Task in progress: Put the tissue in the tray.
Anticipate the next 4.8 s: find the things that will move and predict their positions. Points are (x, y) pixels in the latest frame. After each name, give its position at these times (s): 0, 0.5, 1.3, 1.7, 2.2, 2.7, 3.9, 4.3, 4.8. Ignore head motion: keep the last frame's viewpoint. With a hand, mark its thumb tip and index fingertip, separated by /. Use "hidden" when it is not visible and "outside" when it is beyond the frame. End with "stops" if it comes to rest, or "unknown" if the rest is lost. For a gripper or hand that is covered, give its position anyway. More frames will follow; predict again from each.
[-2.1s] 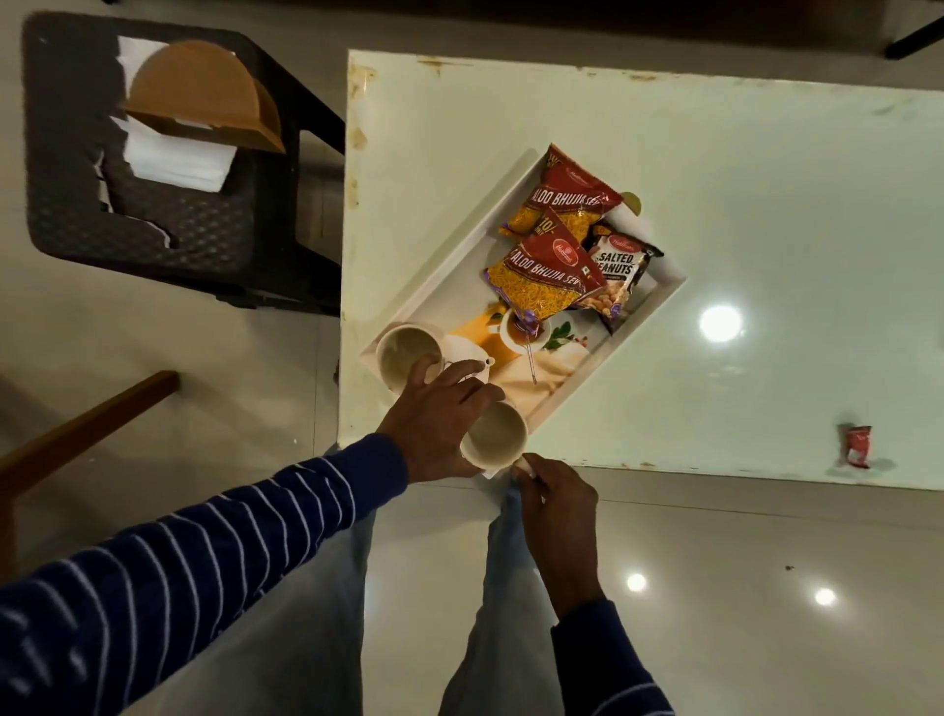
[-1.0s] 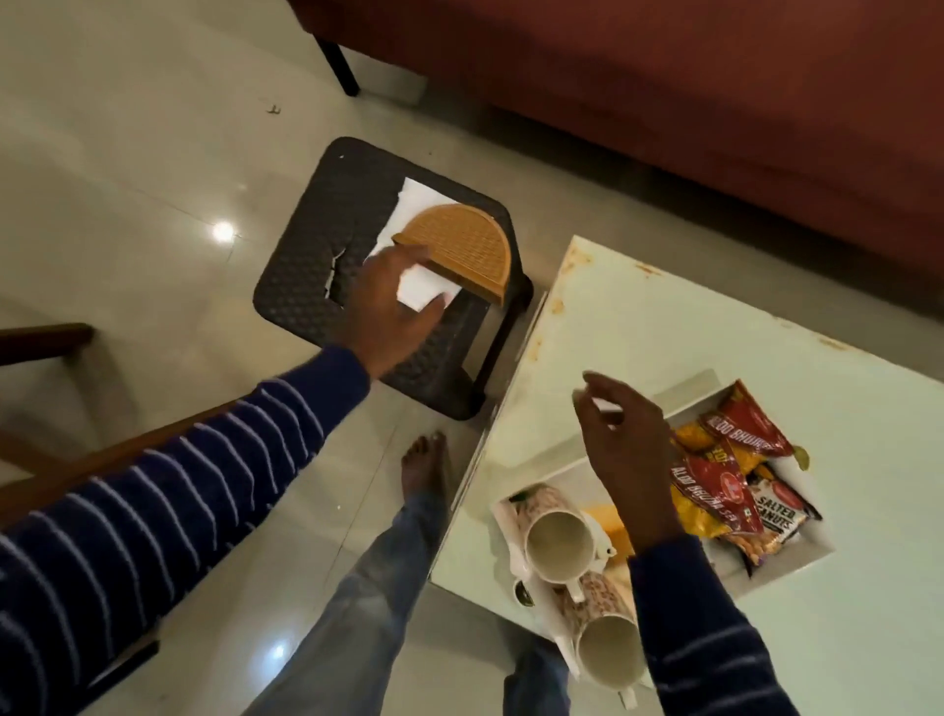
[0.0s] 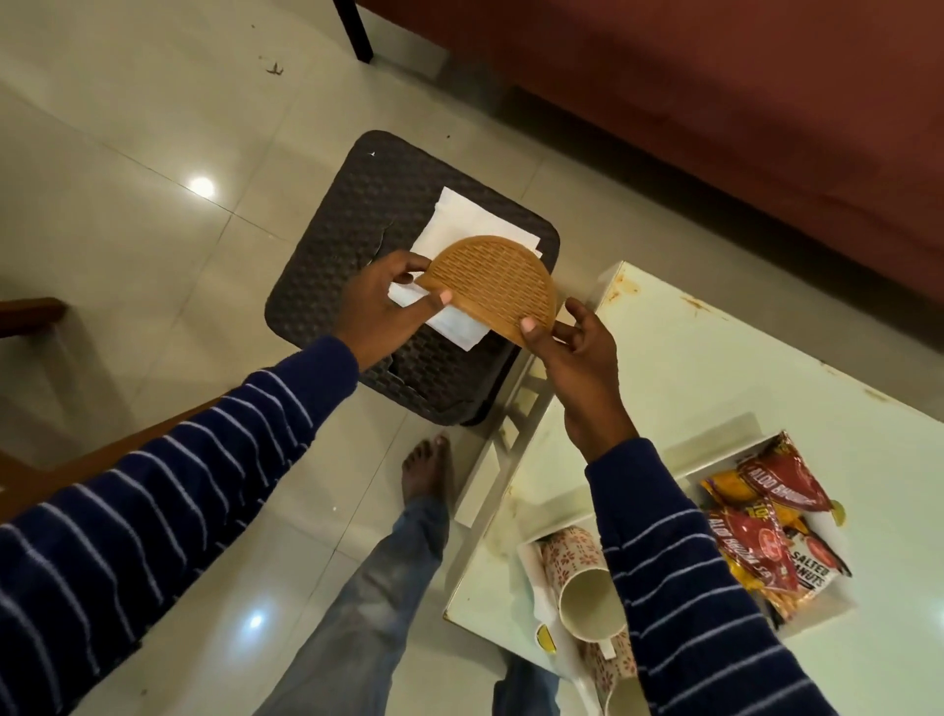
brown semicircular napkin holder: (491, 285) (584, 388) (661, 575) (634, 582) (640, 560) stops
white tissues: (466, 244) (466, 244) (466, 244) (466, 244) (466, 244) (466, 244) (487, 287) (485, 294) (515, 302)
left hand: (447, 295)/(433, 269) (481, 366)/(453, 276) (675, 610)/(719, 567) (657, 604)/(691, 579) (653, 463)/(651, 430) (477, 250)/(467, 235) (467, 228)/(465, 264) (456, 271)/(451, 270) (523, 283)/(523, 266)
right hand: (526, 320)/(567, 300) (625, 464)/(665, 426) (710, 662)/(750, 647) (685, 666)/(721, 653) (754, 670)/(799, 643) (574, 324)/(588, 301) (505, 261)/(487, 271) (488, 280)/(507, 260) (521, 301)/(566, 269)

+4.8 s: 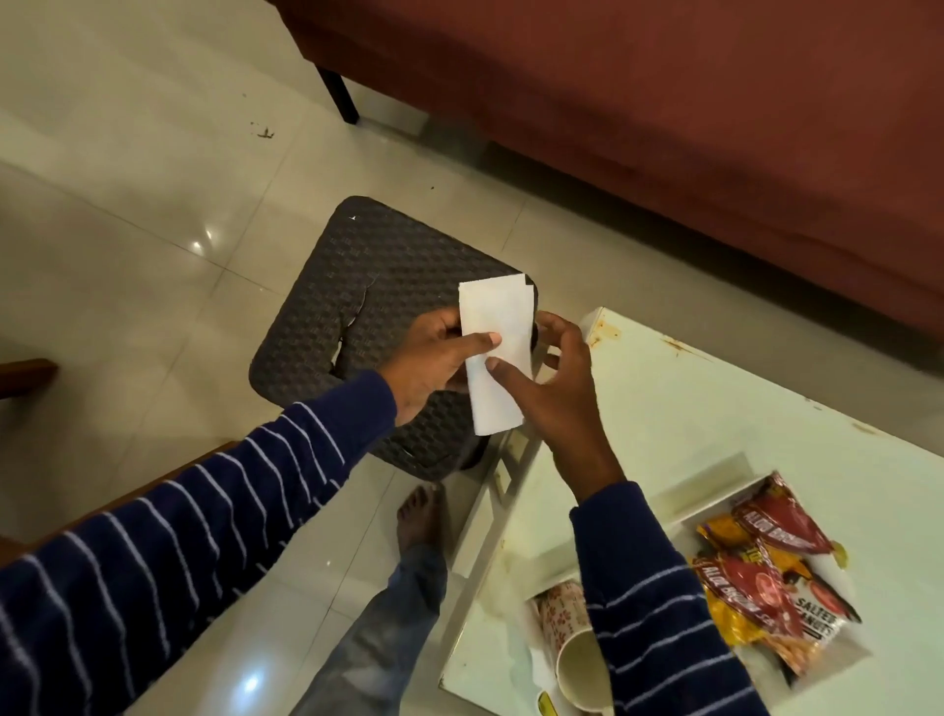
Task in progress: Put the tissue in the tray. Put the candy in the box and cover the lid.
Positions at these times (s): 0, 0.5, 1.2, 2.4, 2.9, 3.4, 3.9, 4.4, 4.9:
white tissues: (497, 351) (705, 498) (657, 649) (902, 678) stops
white serving tray: (693, 613) (693, 613) (693, 613) (693, 613) (670, 610) (761, 663) (900, 692) (912, 672) (890, 648)
left hand: (499, 339)/(499, 322) (685, 501)/(690, 475) (662, 640)/(676, 644) (493, 613)/(489, 595) (543, 674)/(557, 687) (622, 670)/(625, 694) (797, 615)/(781, 652) (824, 620)/(818, 664) (823, 607)/(812, 644)
right hand: (497, 358)/(541, 324) (776, 573)/(780, 568) outside (899, 697)/(898, 668) (850, 559)/(835, 535) outside outside outside outside

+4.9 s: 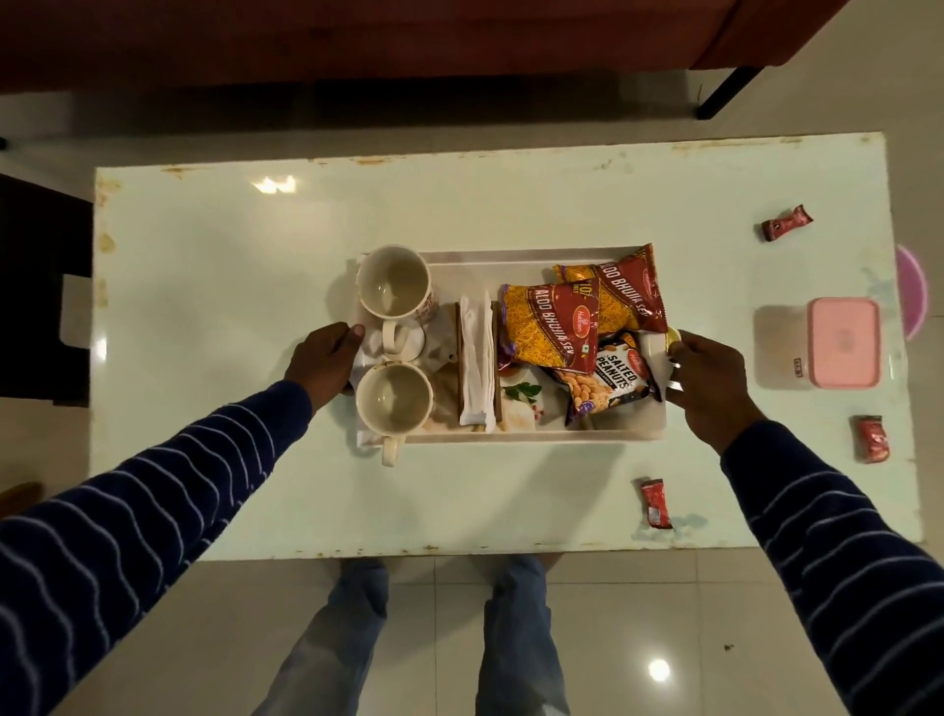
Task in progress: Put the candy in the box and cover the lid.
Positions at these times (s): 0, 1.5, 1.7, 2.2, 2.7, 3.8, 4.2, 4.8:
white serving tray: (510, 345) (487, 345) stops
clear plastic box: (830, 345) (838, 335) (813, 320) (676, 342) (633, 334) (752, 383) (759, 386) (721, 395)
pink lid: (844, 341) (846, 329) (822, 315) (693, 331) (819, 304) (801, 395) (812, 392) (812, 392)
red wrapped candy: (873, 438) (873, 438) (873, 438) (873, 438) (873, 438) hidden hidden (798, 452)
left hand: (356, 325)/(348, 359) (614, 332)/(600, 278) (668, 406)/(644, 294) (646, 394)/(627, 242) (695, 435)/(606, 246) (802, 463)/(739, 318) (802, 461)/(747, 316) (754, 473)/(711, 331)
right hand: (674, 356)/(655, 338) (795, 356)/(858, 315) (768, 340)/(837, 290) (662, 380)/(729, 280) outside/(829, 261) (846, 412)/(831, 395) (891, 412)/(879, 409) (869, 471)/(855, 442)

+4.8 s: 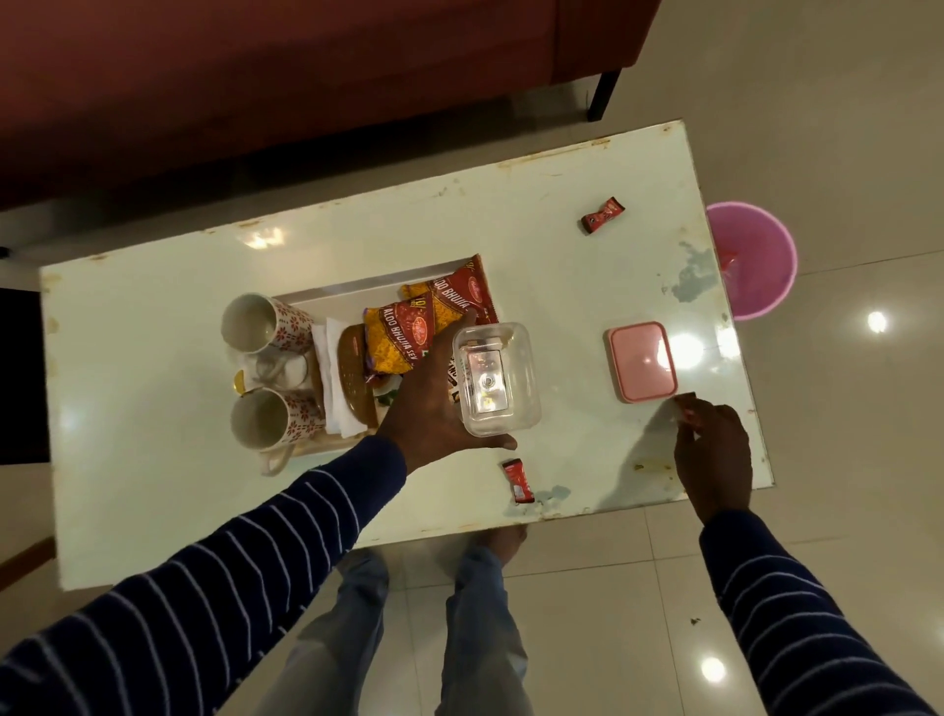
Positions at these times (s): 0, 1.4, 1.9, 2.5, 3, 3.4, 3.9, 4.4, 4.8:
clear plastic box: (497, 378) (420, 346) (475, 346) (524, 361) (537, 345) (541, 352) (538, 326) (526, 301) (531, 308)
red wrapped candy: (689, 419) (553, 338) stops
red wrapped candy: (518, 481) (518, 481) (518, 481) (573, 415) (616, 364) (547, 359) stops
red wrapped candy: (602, 216) (602, 216) (602, 216) (602, 216) (602, 216) (602, 216) (602, 216) (583, 224) (560, 234)
left hand: (516, 440)/(478, 326) (453, 415)/(388, 267) (506, 414)/(436, 273) (551, 423)/(482, 291) (566, 409)/(490, 271) (571, 413)/(499, 283) (569, 382)/(498, 268) (553, 353)/(487, 255) (561, 361)/(494, 258)
right hand: (693, 427)/(682, 402) (480, 468)/(504, 423) (495, 490)/(496, 450) (526, 491)/(519, 480) (596, 358)/(612, 335) (591, 336)/(591, 315) (617, 248)/(593, 219) (612, 231)/(591, 227) (553, 245)/(548, 212)

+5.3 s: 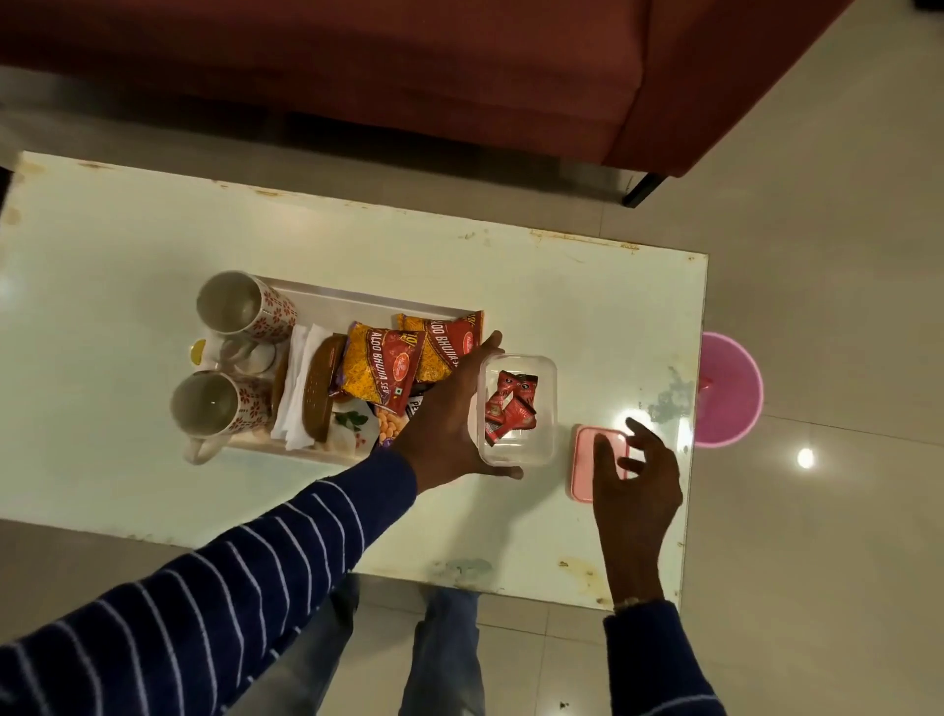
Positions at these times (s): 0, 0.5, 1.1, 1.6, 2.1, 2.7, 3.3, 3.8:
clear plastic box: (518, 410) (518, 426) (531, 423) (523, 421) (548, 436) (555, 450) (549, 434) (538, 436)
pink lid: (597, 464) (609, 466) (572, 419) (547, 420) (559, 431) (558, 448) (552, 431) (541, 434)
left hand: (527, 474)/(496, 345) (528, 487)/(499, 361) (544, 461)/(521, 355) (551, 472)/(547, 370) (563, 496)/(555, 394) (536, 404)/(544, 384) (532, 410)/(524, 384) (527, 443)/(515, 394)
right hand: (598, 443)/(631, 423) (576, 462)/(623, 468) (550, 406)/(575, 381) (571, 405)/(580, 374) (613, 414)/(575, 428) (622, 398)/(577, 387) (587, 381)/(563, 409) (579, 388)/(561, 401)

